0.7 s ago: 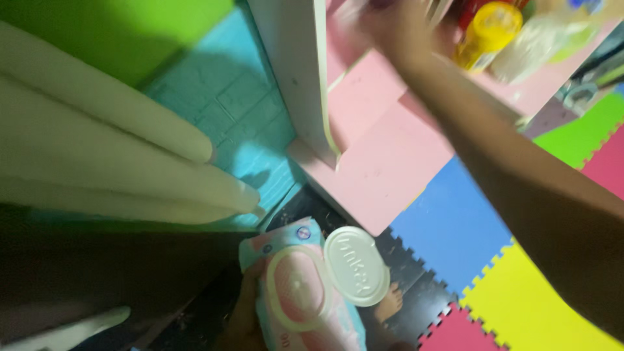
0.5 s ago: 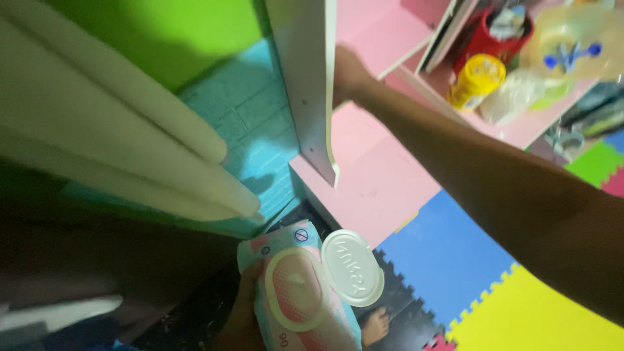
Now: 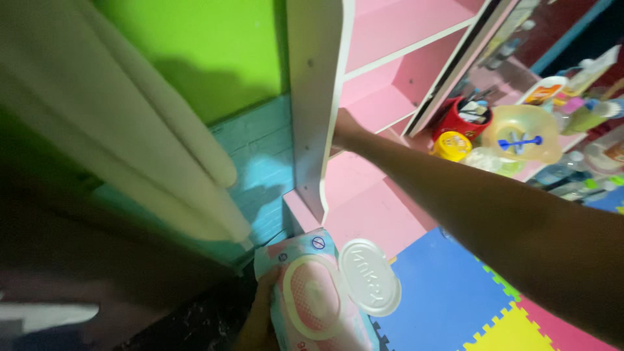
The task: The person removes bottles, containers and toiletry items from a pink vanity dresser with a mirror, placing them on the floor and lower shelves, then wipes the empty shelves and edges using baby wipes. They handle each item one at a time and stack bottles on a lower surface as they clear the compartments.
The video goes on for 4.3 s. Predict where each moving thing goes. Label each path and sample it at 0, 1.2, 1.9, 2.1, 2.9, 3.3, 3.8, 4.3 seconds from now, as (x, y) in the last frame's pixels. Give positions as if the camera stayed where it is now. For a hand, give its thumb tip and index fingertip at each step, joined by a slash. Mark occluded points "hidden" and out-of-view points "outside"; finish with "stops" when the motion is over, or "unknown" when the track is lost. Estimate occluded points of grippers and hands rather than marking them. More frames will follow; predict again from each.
pink and blue baby wipes pack: (312, 297) (347, 228) (354, 237) (338, 248) (374, 257) (404, 245) (416, 223) (371, 257)
crumpled white wipe: hidden hidden (420, 6) (395, 44) (403, 217) stops
left hand: (266, 272)/(296, 266) (311, 171)/(357, 195) (327, 178)/(370, 204) (322, 187)/(362, 213) (334, 221)/(368, 223) (361, 209)/(391, 211) (403, 194)/(425, 201) (355, 237)/(370, 238)
right hand: (309, 124)/(310, 122) (431, 27)/(447, 30) (401, 36)/(401, 19) (403, 78)/(398, 71) (418, 223)/(420, 217) (460, 203)/(438, 209) (429, 219)/(422, 198) (406, 230)/(407, 225)

